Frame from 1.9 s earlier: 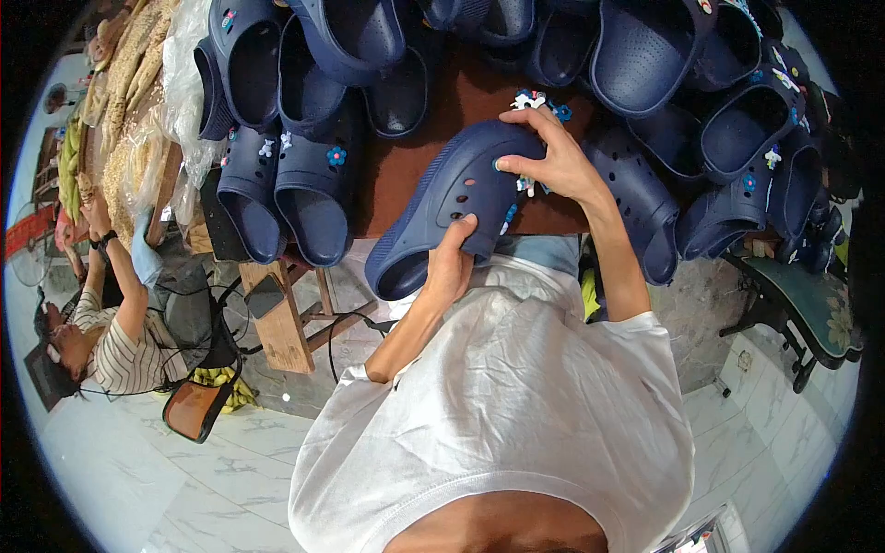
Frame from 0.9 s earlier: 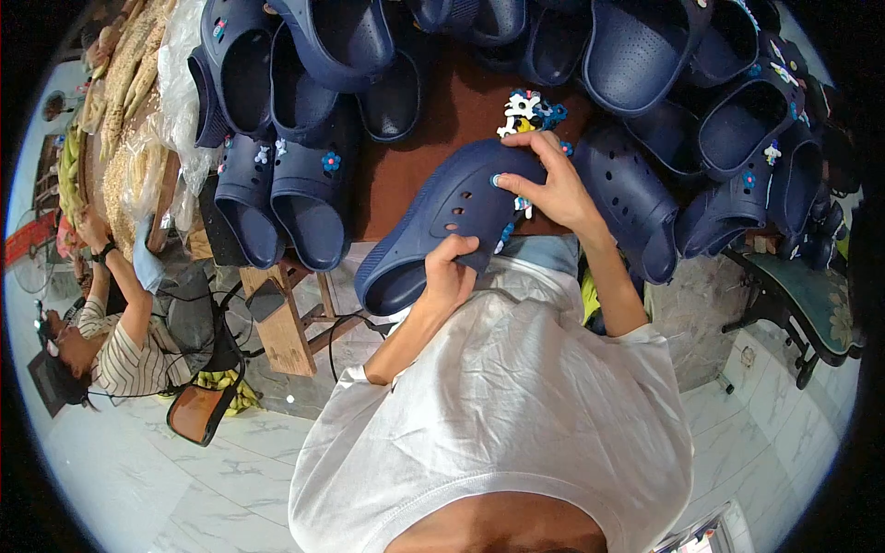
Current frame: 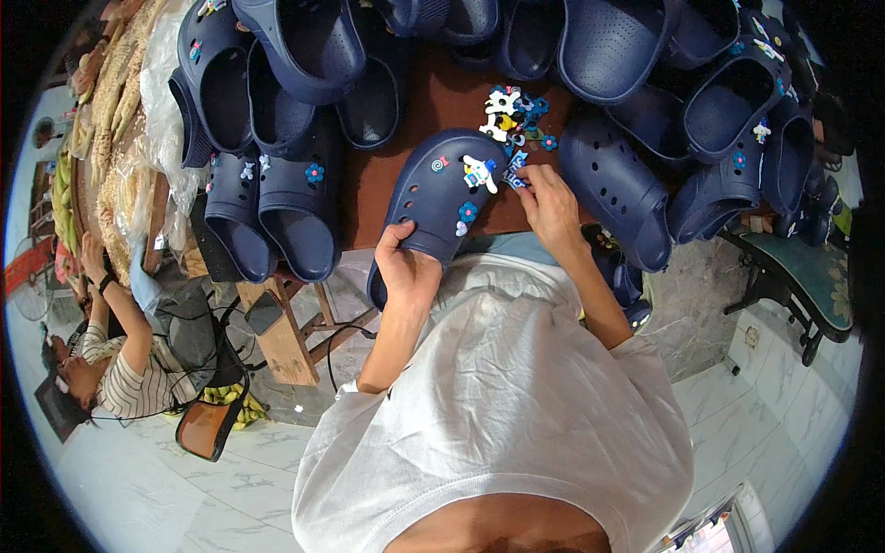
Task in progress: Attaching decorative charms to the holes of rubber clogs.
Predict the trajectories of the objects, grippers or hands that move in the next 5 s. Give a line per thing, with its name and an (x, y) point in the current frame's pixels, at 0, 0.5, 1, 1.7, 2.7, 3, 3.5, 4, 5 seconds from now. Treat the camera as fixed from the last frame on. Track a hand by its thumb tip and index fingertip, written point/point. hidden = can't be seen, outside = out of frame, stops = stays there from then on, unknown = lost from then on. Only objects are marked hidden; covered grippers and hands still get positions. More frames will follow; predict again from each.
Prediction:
lavender heart charm: hidden hidden (538, 155) (472, 193) (479, 197) (476, 193) (470, 187) (470, 186) (442, 184)
pink and teal lollipop charm: (440, 163) (445, 162) (471, 163) hidden hidden hidden hidden hidden (477, 169)
white cartoon dog charm: (478, 173) (486, 172) (506, 178) hidden hidden hidden hidden hidden hidden
left hand: (408, 223)/(420, 196) (412, 227)/(421, 196) (430, 217)/(442, 201) (459, 225)/(457, 201) (473, 232)/(476, 211) (474, 232)/(475, 212) (464, 224)/(464, 201) (464, 223)/(465, 201) (432, 220)/(447, 198)
right hand: (524, 187)/(527, 175) (526, 147)/(522, 133) (549, 159)/(546, 149) (486, 192)/(483, 181) (485, 198)/(492, 191) (481, 196)/(490, 186) (479, 195)/(488, 184) (485, 184)/(474, 177) (491, 184)/(477, 172)

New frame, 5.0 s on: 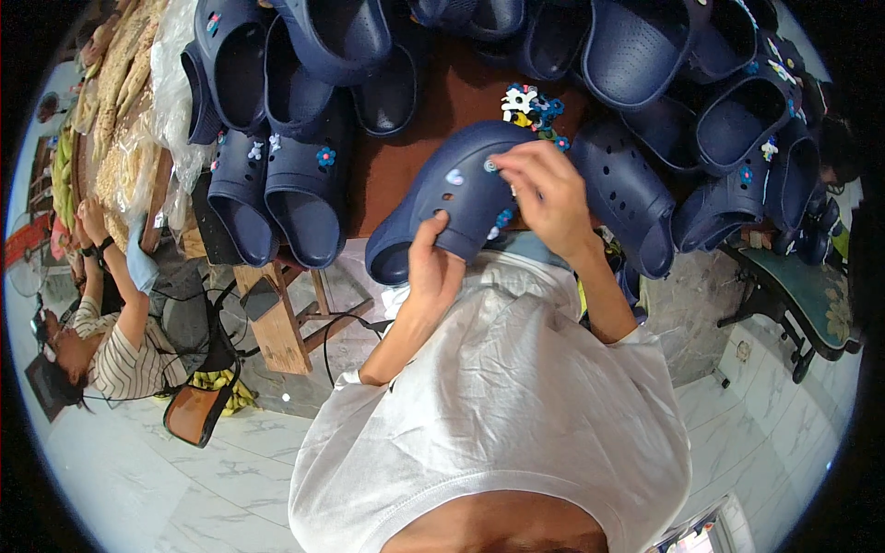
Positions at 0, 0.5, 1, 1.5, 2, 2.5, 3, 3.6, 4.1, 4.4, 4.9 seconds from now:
navy rubber clog: (456, 196) (435, 192) (432, 191) (446, 196) (447, 194) (451, 199) (463, 206) (467, 202) stops
lavender heart charm: (455, 177) (415, 174) (406, 175) (430, 176) (437, 173) (461, 173) (486, 183) (483, 183) (480, 188) (482, 180) (485, 177)
small blue character charm: hidden hidden hidden hidden (543, 148) (520, 171) (472, 194) stops
pink and teal lollipop charm: (491, 165) (449, 154) (438, 154) (465, 156) (473, 155) (499, 162) hidden hidden hidden (520, 173) (505, 171)
white cartoon dog charm: hidden (487, 167) (479, 164) (503, 171) (509, 169) (520, 188) hidden hidden hidden hidden hidden
blue lettering charm: hidden (534, 175) (533, 155) hidden hidden hidden hidden hidden hidden hidden hidden
left hand: (443, 212)/(459, 191) (413, 217)/(419, 191) (403, 218)/(411, 190) (424, 217)/(435, 190) (424, 211)/(435, 188) (448, 209)/(460, 191) (459, 207)/(473, 202) (468, 203)/(469, 192) (468, 210)/(469, 199) (451, 205)/(469, 198) (444, 212)/(467, 199)
right hand: (506, 179)/(493, 167) (539, 198)/(544, 181) (536, 182)/(541, 169) (531, 170)/(526, 139) (545, 155)/(546, 144) (526, 180)/(525, 170) (491, 214)/(483, 202) (493, 207)/(487, 198) (487, 215)/(483, 201) (492, 216)/(497, 194) (485, 209)/(486, 191)

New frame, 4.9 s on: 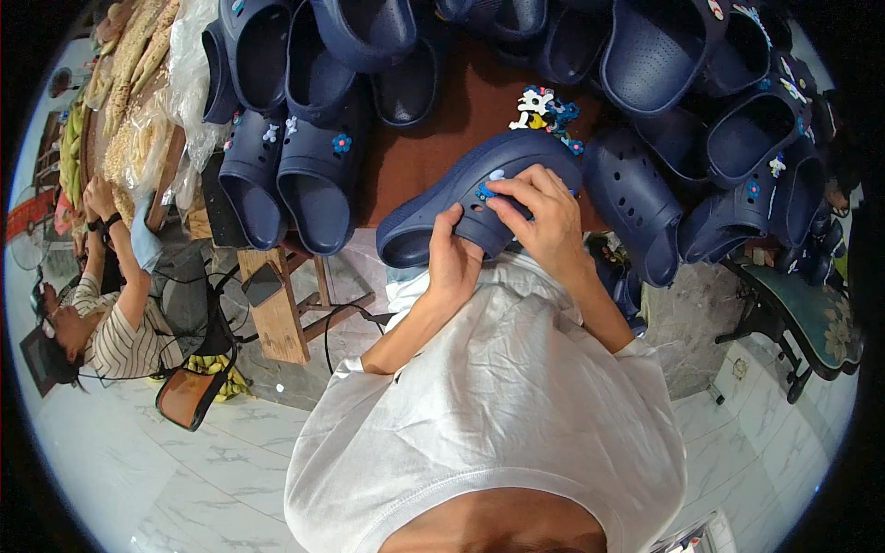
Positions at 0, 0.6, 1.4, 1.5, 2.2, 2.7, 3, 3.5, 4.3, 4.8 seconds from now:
lavender heart charm: (496, 174) (459, 176) (456, 176) (460, 173) (472, 170) (495, 171) (494, 174) (498, 175) (492, 178) (471, 173)
small blue character charm: (485, 192) (452, 192) (449, 191) (451, 188) (464, 187) (483, 184) (484, 189) (488, 190) (482, 194) (462, 188)
green charm: hidden hidden hidden hidden (565, 130) (466, 204) (474, 204) (475, 200) (469, 207) (454, 203)
pink and teal lollipop charm: (516, 170) (498, 166) (494, 165) (497, 163) (511, 163) (531, 166) (531, 169) (536, 172) (530, 173) (508, 165)
white cartoon dog charm: hidden (530, 187) (527, 187) (528, 185) (540, 184) hidden hidden hidden (556, 194) (541, 188)
left hand: (455, 206)/(478, 195) (433, 211)/(448, 197) (431, 211)/(447, 196) (434, 208)/(449, 194) (446, 206)/(460, 193) (458, 207)/(471, 202) (459, 202)/(477, 208) (463, 204)/(479, 208) (467, 206)/(475, 208) (448, 200)/(456, 197)
right hand: (495, 205)/(497, 187) (589, 152)/(587, 142) (572, 145)/(569, 133) (570, 144)/(569, 131) (575, 140)/(576, 128) (492, 215)/(484, 202) (495, 222)/(485, 206) (498, 220)/(488, 206) (495, 228)/(484, 211) (566, 189)/(573, 163)

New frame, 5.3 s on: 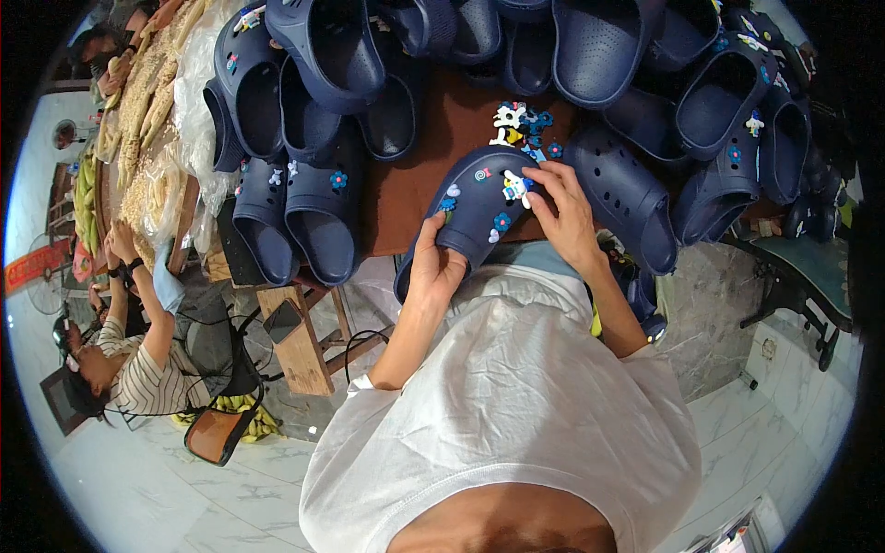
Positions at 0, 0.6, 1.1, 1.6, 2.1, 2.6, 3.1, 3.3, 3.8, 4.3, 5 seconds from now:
left hand: (442, 210)/(455, 207) (476, 225)/(478, 215) (478, 224)/(482, 217) (476, 227)/(481, 219) (477, 233)/(480, 228) (480, 231)/(484, 225) (479, 235)/(484, 222) (481, 233)/(485, 221) (487, 237)/(488, 222) (491, 243)/(491, 224) (483, 238)/(486, 226)
right hand: (533, 196)/(530, 172) (520, 196)/(527, 176) (523, 194)/(528, 176) (523, 193)/(530, 179) (545, 153)/(544, 144) (541, 142)/(542, 132) (506, 168)/(508, 158) (505, 175)/(506, 166) (509, 173)/(511, 163) (511, 175)/(512, 146) (521, 190)/(523, 167)

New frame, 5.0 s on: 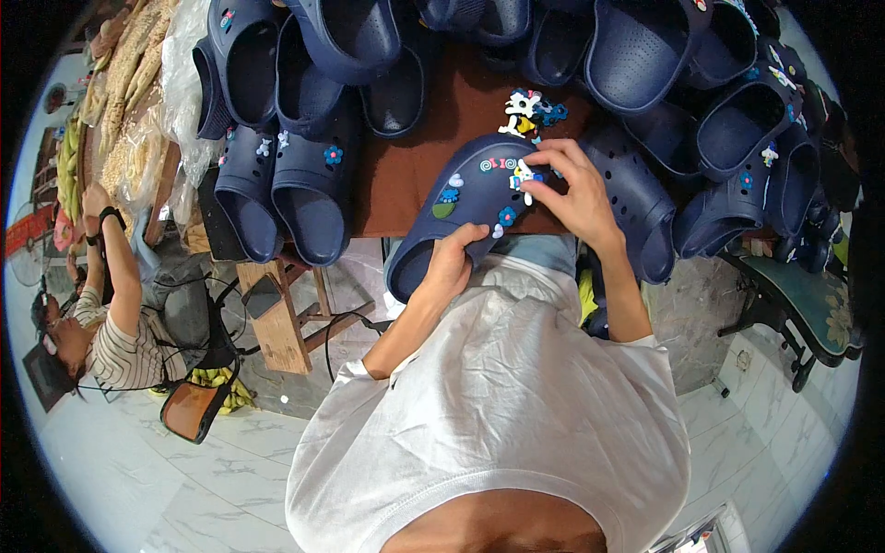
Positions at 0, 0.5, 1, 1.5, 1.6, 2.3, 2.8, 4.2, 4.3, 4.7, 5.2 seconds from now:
pink and teal lollipop charm: (488, 165) (491, 164) (469, 163) (469, 163) (469, 162) (475, 160) stops
pink and teal lollipop charm: (507, 163) (510, 162) (487, 160) (487, 160) (487, 160) (494, 158) stops
white cartoon dog charm: (526, 178) (528, 176) (507, 175) (507, 174) (507, 174) (512, 171) stops
left hand: (482, 229)/(486, 216) (487, 228)/(489, 219) (467, 226)/(471, 213) (466, 224)/(469, 210) (466, 224)/(468, 211) (472, 222)/(479, 210) (480, 227)/(483, 222) (484, 238)/(484, 220) (482, 236)/(481, 216) (482, 241)/(482, 218) (477, 233)/(477, 215)
right hand: (529, 184)/(534, 160) (523, 186)/(530, 159) (588, 148)/(583, 140) (545, 138)/(552, 129) (541, 135)/(550, 127) (533, 192)/(539, 189) (519, 197)/(523, 199) (516, 198)/(519, 190) (516, 198)/(516, 189) (512, 197)/(540, 172) (529, 199)/(538, 185)

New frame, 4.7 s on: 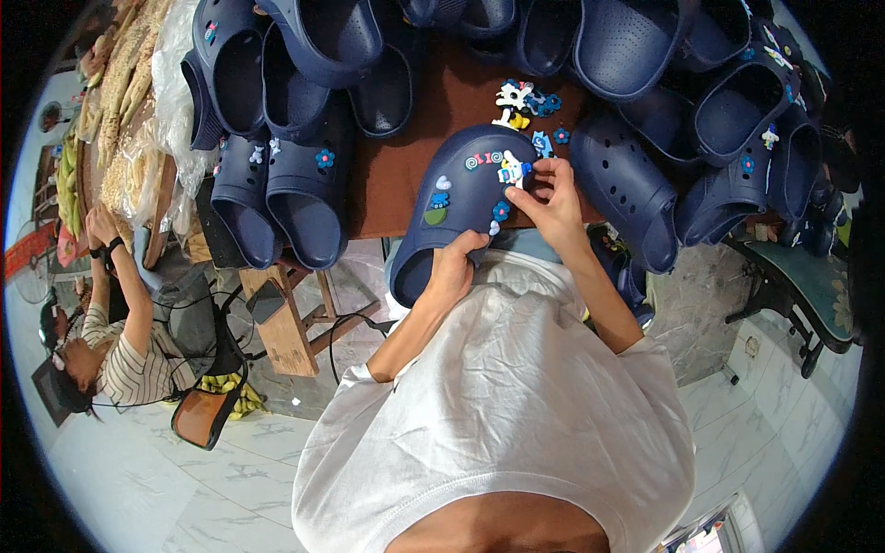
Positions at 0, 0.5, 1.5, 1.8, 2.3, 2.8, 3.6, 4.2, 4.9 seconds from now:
navy rubber clog: (463, 203) (461, 199) (461, 198) (461, 195) (461, 160) (554, 148) (661, 136) (740, 68) (742, 11)
lavender heart charm: (442, 182) (440, 176) (439, 176) (436, 174) (412, 151) (500, 124) (642, 95) hidden hidden
small blue character charm: (440, 199) (436, 193) (434, 191) (429, 188) (408, 171) (486, 147) (626, 115) hidden hidden
green charm: (434, 216) (430, 208) (429, 206) (423, 203) (405, 192) (474, 172) (612, 132) (737, 11) hidden
pink and teal lollipop charm: (474, 162) (471, 156) (469, 155) (464, 152) (431, 119) (539, 103) (696, 93) hidden hidden
pink and teal lollipop charm: (494, 158) (489, 153) (487, 152) (481, 149) (448, 109) (561, 103) (722, 104) hidden hidden
pink and teal lollipop charm: (509, 194) (507, 188) (504, 186) (502, 183) (482, 152) (573, 173) (724, 166) hidden hidden
white cartoon dog charm: (514, 170) (511, 167) (505, 164) (500, 161) (478, 123) (584, 139) (741, 140) hidden hidden
left hand: (480, 238)/(479, 214) (475, 230)/(474, 211) (470, 222)/(477, 206) (460, 211)/(468, 199) (443, 213)/(461, 175) (531, 237)/(554, 187) (407, 175)/(408, 152) (428, 169)/(433, 149) (450, 174)/(453, 155)
right hand: (508, 192)/(536, 164) (526, 193)/(534, 178) (508, 199)/(515, 190) (510, 199)/(516, 182) (462, 267)/(490, 209) (481, 257)/(528, 203) (576, 218)/(599, 188) (752, 150)/(730, 123) (782, 74)/(752, 54)

